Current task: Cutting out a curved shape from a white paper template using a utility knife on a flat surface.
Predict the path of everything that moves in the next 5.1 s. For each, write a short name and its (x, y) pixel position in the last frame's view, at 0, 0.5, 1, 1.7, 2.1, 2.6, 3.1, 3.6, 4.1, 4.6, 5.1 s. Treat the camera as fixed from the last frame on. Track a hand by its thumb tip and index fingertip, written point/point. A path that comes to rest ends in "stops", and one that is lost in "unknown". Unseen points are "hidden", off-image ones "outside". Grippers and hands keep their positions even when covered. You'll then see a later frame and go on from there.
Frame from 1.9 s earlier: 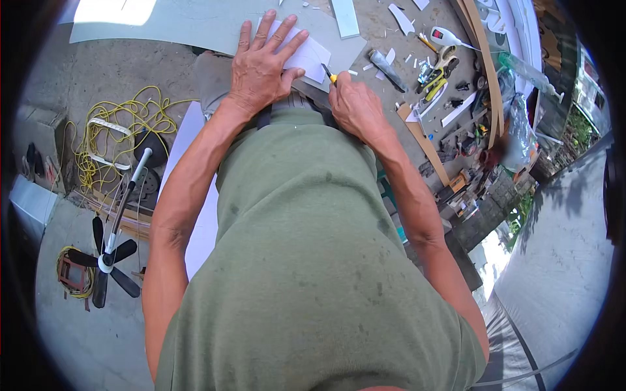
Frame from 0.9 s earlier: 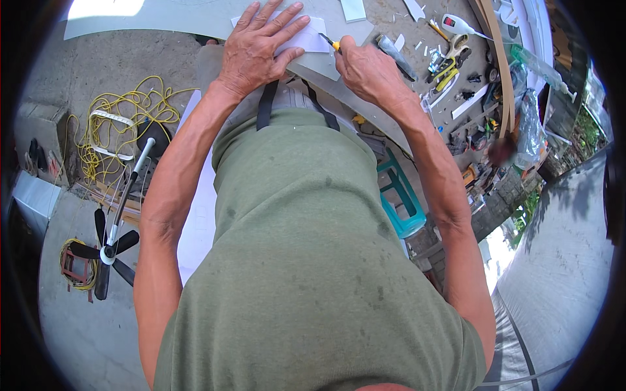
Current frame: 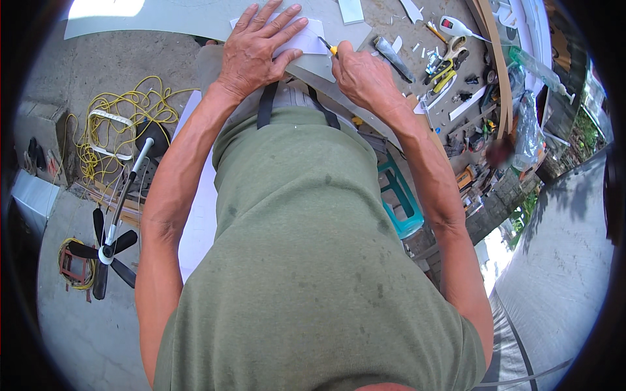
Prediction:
white paper template: hidden hidden (287, 37) hidden hidden (287, 36) (301, 43) (307, 47) (308, 45) (309, 45) (304, 49)

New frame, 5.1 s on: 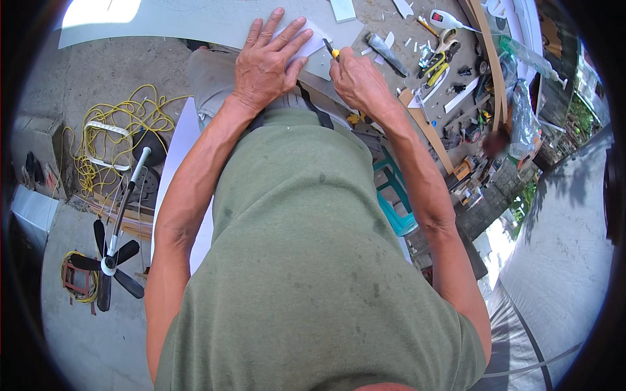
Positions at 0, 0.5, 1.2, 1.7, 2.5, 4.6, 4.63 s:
yellow and black utility knife: (336, 55) (329, 41) (324, 25) (322, 30) (323, 36) (321, 46) (321, 44)
right hand: (333, 62)/(346, 68) (333, 48)/(345, 47) (328, 34)/(342, 34) (328, 39)/(340, 40) (323, 38)/(339, 41) (315, 51)/(326, 62) (315, 50)/(327, 63)

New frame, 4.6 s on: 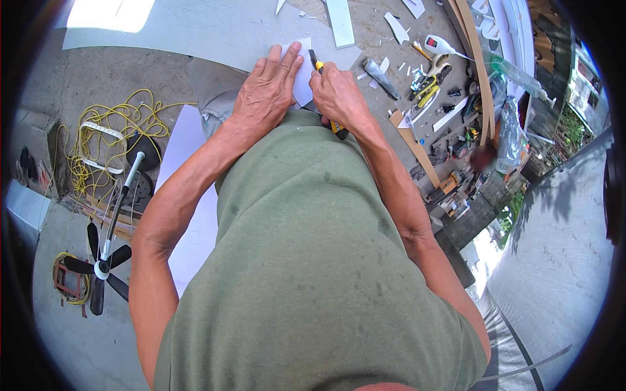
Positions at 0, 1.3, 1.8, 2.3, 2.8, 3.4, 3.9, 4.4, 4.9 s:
yellow and black utility knife: (320, 67) (312, 53) (310, 56) (312, 53) (311, 58) (311, 59) (314, 60) (309, 64) (316, 62)
left hand: (288, 99)/(298, 57) (292, 76)/(288, 43) (290, 77)/(288, 46) unknown
right hand: (314, 74)/(324, 85) (311, 62)/(326, 62) (309, 64)/(322, 67) (314, 62)/(325, 63) (305, 64)/(322, 72) (308, 64)/(322, 66) (311, 68)/(327, 71) (307, 73)/(320, 75) (314, 70)/(329, 72)

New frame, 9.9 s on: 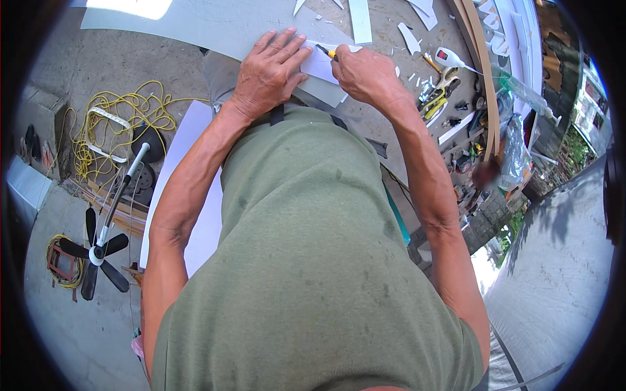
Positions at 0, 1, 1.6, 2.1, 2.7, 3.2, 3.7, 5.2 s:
yellow and black utility knife: (333, 55) (331, 65) (331, 66) (330, 69) (332, 66) (325, 67) (324, 69) (328, 86)
white paper template: (321, 64) (325, 64) (325, 64) (326, 64) (330, 60) (333, 57) (333, 58) (339, 56)
right hand: (338, 64)/(349, 66) (329, 71)/(342, 76) (331, 74)/(342, 79) (326, 72)/(338, 81) (326, 72)/(340, 76) (323, 75)/(336, 77) (324, 78)/(335, 81) (321, 79)/(327, 91)

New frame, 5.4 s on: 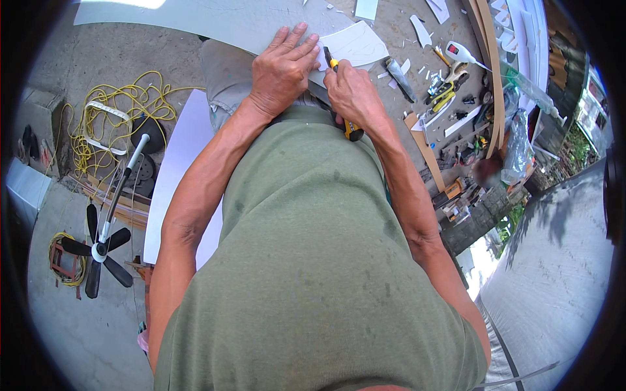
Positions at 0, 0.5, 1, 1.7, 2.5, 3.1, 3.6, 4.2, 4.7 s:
yellow and black utility knife: (337, 78) (340, 77) (341, 78) (342, 78) (380, 54) (365, 56) (340, 68) (360, 69) (360, 66)
white paper template: (349, 48) (349, 46) (348, 48) (350, 48) (341, 49) (328, 46) (307, 27) (308, 18) (304, 17)
left hand: (313, 62)/(320, 48) (314, 61)/(320, 48) (313, 61)/(321, 48) (314, 61)/(320, 47) (314, 63)/(320, 44) (294, 46)/(292, 25) (314, 66)/(293, 24) (320, 39)/outside (298, 37)/outside
right hand: (330, 71)/(337, 84) (331, 70)/(344, 80) (330, 70)/(342, 82) (331, 71)/(345, 80) (369, 52)/(378, 50) (354, 49)/(367, 46) (331, 64)/(341, 65) (349, 57)/(352, 67) (348, 56)/(354, 65)

